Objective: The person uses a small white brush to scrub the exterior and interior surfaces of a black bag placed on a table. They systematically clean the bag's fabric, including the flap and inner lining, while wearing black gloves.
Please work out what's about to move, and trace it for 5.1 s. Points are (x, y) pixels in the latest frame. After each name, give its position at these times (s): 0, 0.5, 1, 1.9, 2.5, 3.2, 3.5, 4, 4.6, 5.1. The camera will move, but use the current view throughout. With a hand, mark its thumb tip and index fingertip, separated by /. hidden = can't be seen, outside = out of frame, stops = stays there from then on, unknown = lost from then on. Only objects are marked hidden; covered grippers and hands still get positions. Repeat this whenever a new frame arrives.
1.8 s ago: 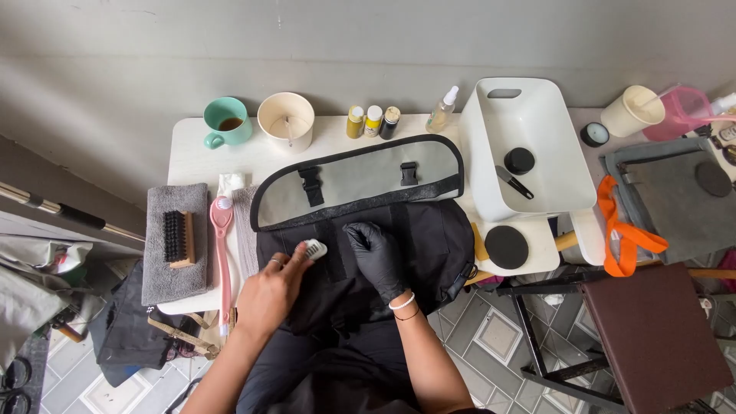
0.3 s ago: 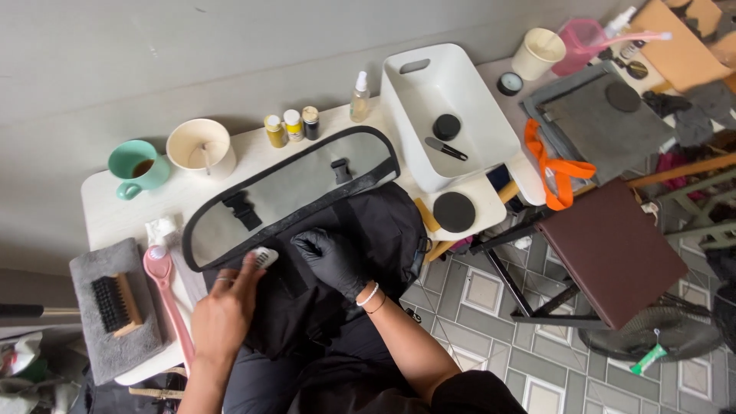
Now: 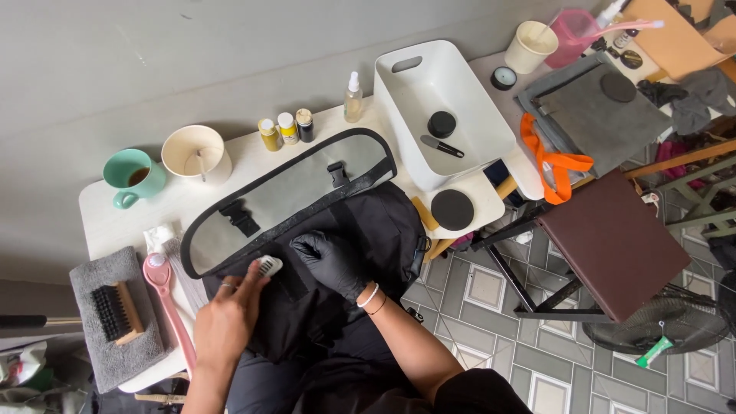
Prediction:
small white brush: (269, 267) (274, 274) (271, 269) (296, 281) (277, 280) (260, 276) (260, 272) (264, 263) (272, 285) (270, 306)
left hand: (266, 287)/(256, 263) (273, 297)/(262, 271) (271, 285)/(263, 266) (291, 296)/(290, 276) (275, 299)/(265, 277) (259, 293)/(247, 276) (258, 292)/(248, 272) (263, 280)/(251, 262) (272, 305)/(259, 284) (267, 327)/(257, 306)

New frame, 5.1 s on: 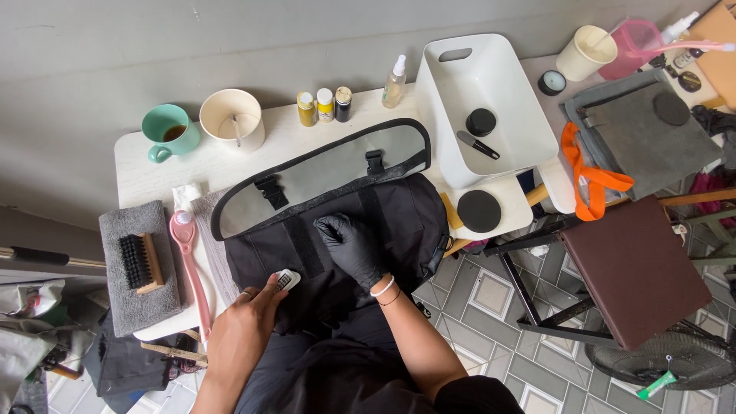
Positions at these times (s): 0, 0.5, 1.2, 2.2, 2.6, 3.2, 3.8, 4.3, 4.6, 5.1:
small white brush: (286, 279) (305, 252) (300, 248) (271, 272) (279, 238) (285, 275) (293, 288) (281, 258) (294, 287) (291, 275)
left hand: (282, 299)/(274, 277) (301, 270)/(293, 248) (298, 264)/(288, 243) (271, 293)/(258, 270) (280, 258)/(267, 237) (283, 295)/(274, 273) (291, 307)/(281, 282) (279, 275)/(274, 257) (293, 306)/(283, 281) (287, 294)/(281, 274)

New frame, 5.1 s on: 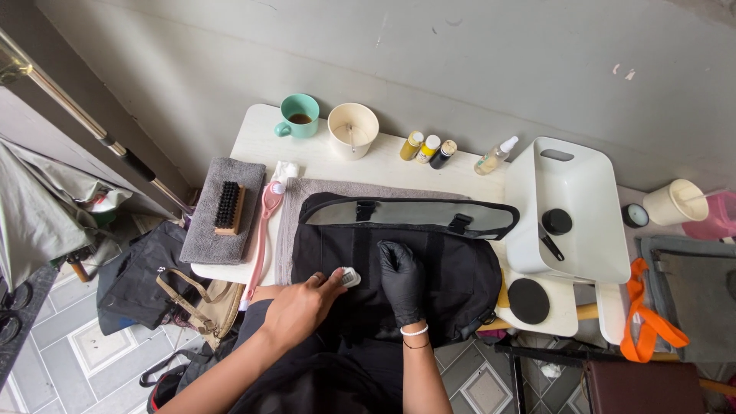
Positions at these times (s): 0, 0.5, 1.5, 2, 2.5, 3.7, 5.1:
small white brush: (350, 277) (352, 254) (449, 236) (449, 247) (443, 274) (395, 256) (441, 263)
black messenger bag with grey-lined flap: (398, 263) (398, 263) (402, 264) (404, 260) (403, 260) (410, 247) (396, 260)
left hand: (341, 292)/(341, 272) (347, 268)/(344, 250) (441, 245)/(444, 228) (441, 259)/(443, 240) (436, 282)/(436, 267) (386, 265)/(388, 245) (433, 272)/(435, 255)
right hand: (381, 246)/(381, 245) (382, 245)/(383, 246) (466, 242)/(469, 233) (471, 238)/(478, 219) (473, 242)/(477, 215) (478, 149)/(482, 149) (462, 201)/(486, 185)

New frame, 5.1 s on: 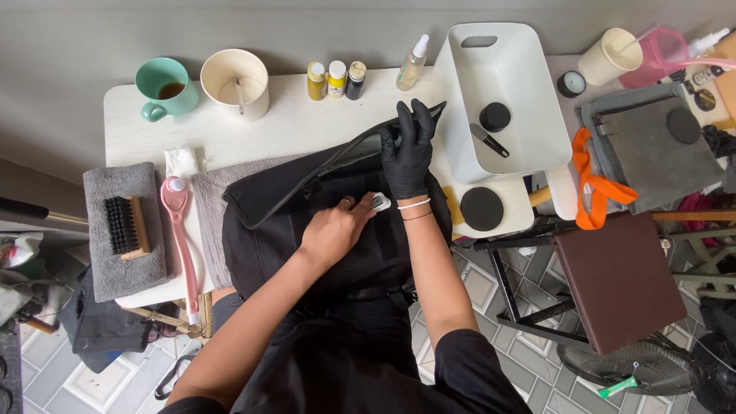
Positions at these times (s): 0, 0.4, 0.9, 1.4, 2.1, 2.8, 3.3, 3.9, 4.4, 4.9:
small white brush: (378, 202) (383, 215) (393, 246) (385, 211) (382, 197) (384, 201) (388, 205) (391, 207) (388, 232) (388, 222)
left hand: (372, 215)/(371, 196) (374, 228)/(375, 208) (386, 256)/(386, 239) (380, 225)/(377, 206) (374, 213)/(371, 194) (376, 213)/(373, 193) (374, 218)/(378, 196) (373, 221)/(381, 200) (381, 243)/(378, 224) (380, 233)/(378, 215)
right hand: (384, 127)/(400, 102) (385, 127)/(397, 104) (380, 129)/(391, 106) (379, 130)/(388, 107) (379, 130)/(388, 104) (394, 139)/(387, 103) (400, 160)/(389, 130) stops

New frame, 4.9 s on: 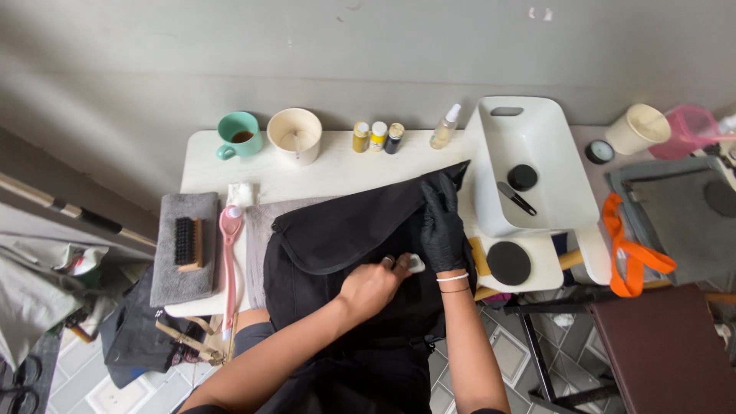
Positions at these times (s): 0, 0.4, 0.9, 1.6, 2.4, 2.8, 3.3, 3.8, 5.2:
small white brush: (414, 265) (416, 249) (415, 289) (417, 286) (411, 284) (413, 243) (409, 283) (415, 265) (415, 246)
left hand: (406, 274)/(405, 257) (406, 257)/(410, 240) (406, 298)/(410, 280) (405, 296)/(410, 278) (405, 297)/(404, 273) (405, 251)/(406, 237) (400, 293)/(402, 276) (406, 278)/(407, 259) (408, 255)/(405, 236)

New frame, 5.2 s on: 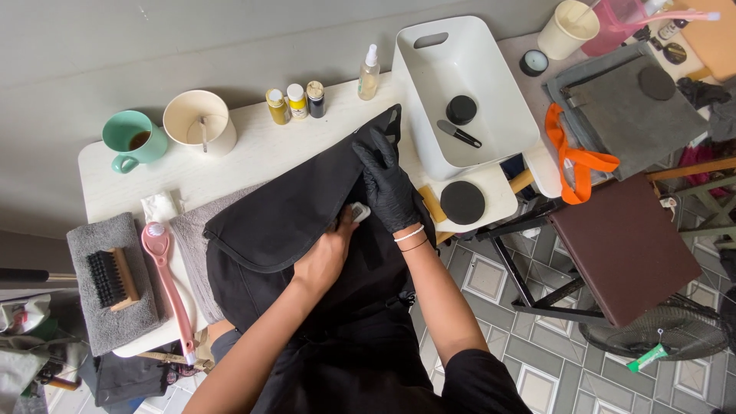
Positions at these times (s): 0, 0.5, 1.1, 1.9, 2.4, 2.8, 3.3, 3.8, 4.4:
small white brush: (360, 213) (357, 199) (356, 209) (364, 223) (352, 211) (354, 244) (360, 230) (358, 200) (354, 208)
left hand: (355, 224)/(347, 205) (354, 218)/(346, 198) (352, 219)/(342, 203) (362, 237)/(354, 218) (349, 218)/(340, 200) (348, 261)/(343, 241) (354, 246)/(348, 227) (358, 212)/(347, 193) (351, 217)/(341, 199)

